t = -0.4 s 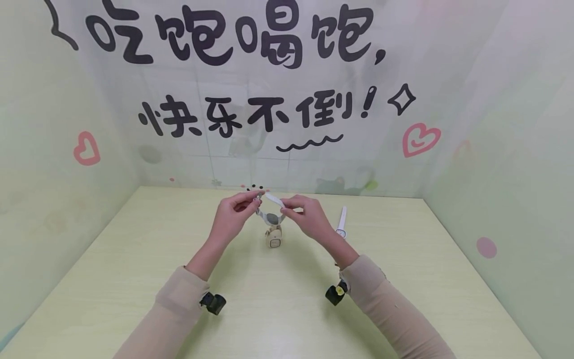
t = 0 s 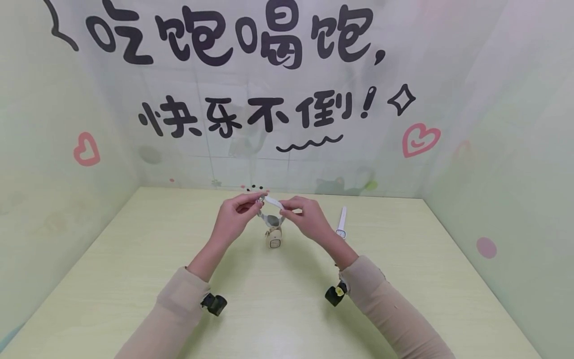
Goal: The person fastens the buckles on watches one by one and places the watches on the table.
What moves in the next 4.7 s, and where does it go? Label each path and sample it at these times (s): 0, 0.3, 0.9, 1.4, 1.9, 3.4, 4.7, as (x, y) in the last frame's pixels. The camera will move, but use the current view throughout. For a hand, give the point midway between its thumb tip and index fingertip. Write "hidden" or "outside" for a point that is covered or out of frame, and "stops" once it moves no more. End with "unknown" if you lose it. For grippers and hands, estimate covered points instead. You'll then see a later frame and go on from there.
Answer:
left hand: (257, 199) (257, 200) (257, 203) (260, 204) (261, 205) (269, 208) (267, 215)

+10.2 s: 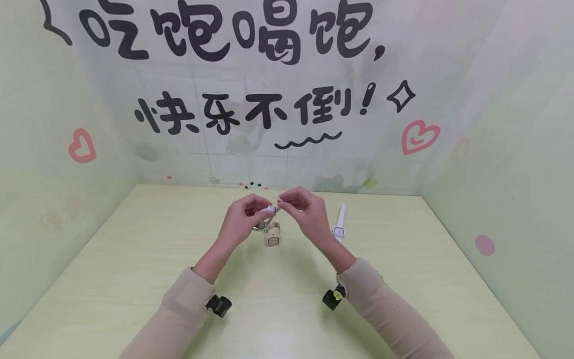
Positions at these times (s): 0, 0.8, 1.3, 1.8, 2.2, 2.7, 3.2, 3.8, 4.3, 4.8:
right hand: (272, 201) (274, 206) (272, 208) (272, 209) (272, 211) (270, 213) (269, 215) (270, 214) (270, 211) (265, 215)

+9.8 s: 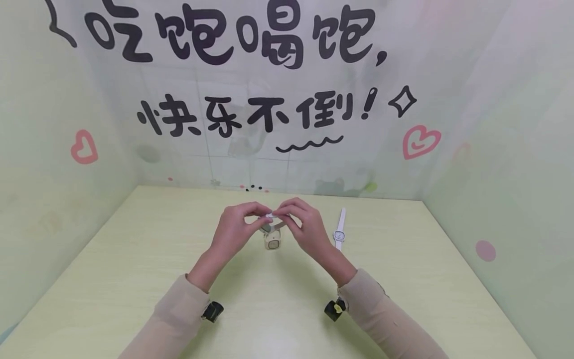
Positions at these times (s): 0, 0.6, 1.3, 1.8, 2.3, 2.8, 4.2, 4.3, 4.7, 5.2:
pale mint-green wristwatch: (270, 222) (270, 223) (270, 222) (270, 223) (269, 217) (268, 214) (260, 214) (259, 214) (257, 217) (255, 222)
left hand: (265, 216) (261, 216) (260, 215) (262, 217) (257, 207) (255, 205) (248, 211) (247, 211) (244, 212) (242, 217)
right hand: (268, 215) (268, 215) (269, 212) (268, 216) (269, 211) (265, 211) (258, 209) (257, 210) (254, 212) (252, 217)

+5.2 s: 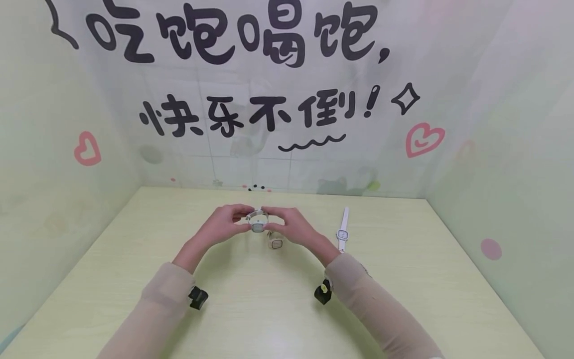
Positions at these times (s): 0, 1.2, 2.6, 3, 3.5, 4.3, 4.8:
pale mint-green wristwatch: (257, 221) (258, 236) (258, 240) stops
left hand: (245, 217) (247, 232) (246, 235) (248, 231) (256, 226) (268, 228) (271, 230)
right hand: (254, 217) (253, 231) (253, 235) (260, 229) (275, 222) (293, 219) (304, 219)

